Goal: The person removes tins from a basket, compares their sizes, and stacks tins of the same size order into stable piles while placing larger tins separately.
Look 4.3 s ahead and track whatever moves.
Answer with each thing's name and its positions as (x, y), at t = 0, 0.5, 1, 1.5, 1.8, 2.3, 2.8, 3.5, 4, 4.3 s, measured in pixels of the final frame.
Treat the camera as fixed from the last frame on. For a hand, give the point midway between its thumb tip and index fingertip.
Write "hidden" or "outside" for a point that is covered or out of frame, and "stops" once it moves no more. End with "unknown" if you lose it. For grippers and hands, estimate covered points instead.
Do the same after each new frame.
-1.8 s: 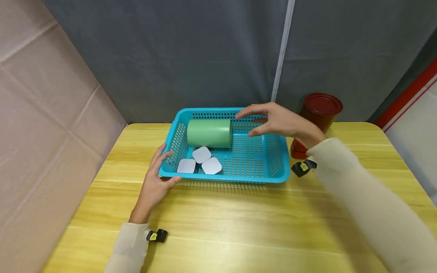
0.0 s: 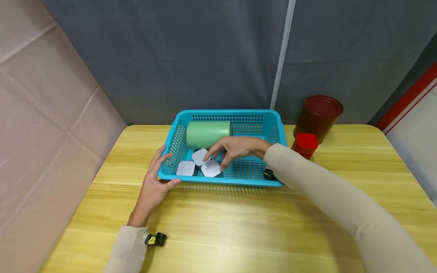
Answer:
small silver square tin: (211, 169) (211, 169) (214, 169) (214, 170) (217, 170) (218, 170) (219, 170) (219, 170) (218, 167) (220, 164)

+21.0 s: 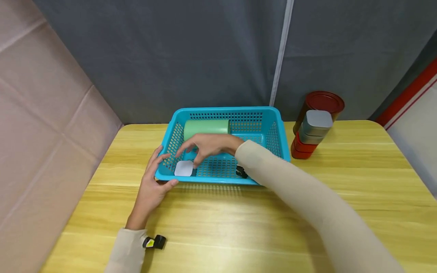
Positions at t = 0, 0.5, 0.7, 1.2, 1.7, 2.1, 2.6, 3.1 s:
small silver square tin: (184, 168) (184, 168) (184, 169) (186, 169) (189, 169) (190, 169) (187, 166) (190, 155)
right hand: (184, 163) (182, 168) (182, 169) (183, 170) (189, 171) (189, 171) (187, 169) (190, 155)

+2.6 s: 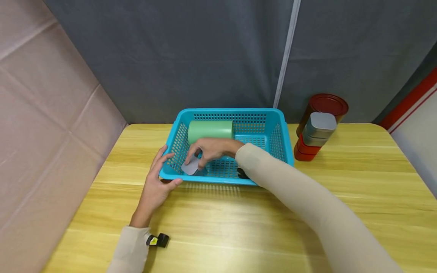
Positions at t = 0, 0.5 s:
small silver square tin: (191, 165) (194, 154)
right hand: (191, 168) (194, 155)

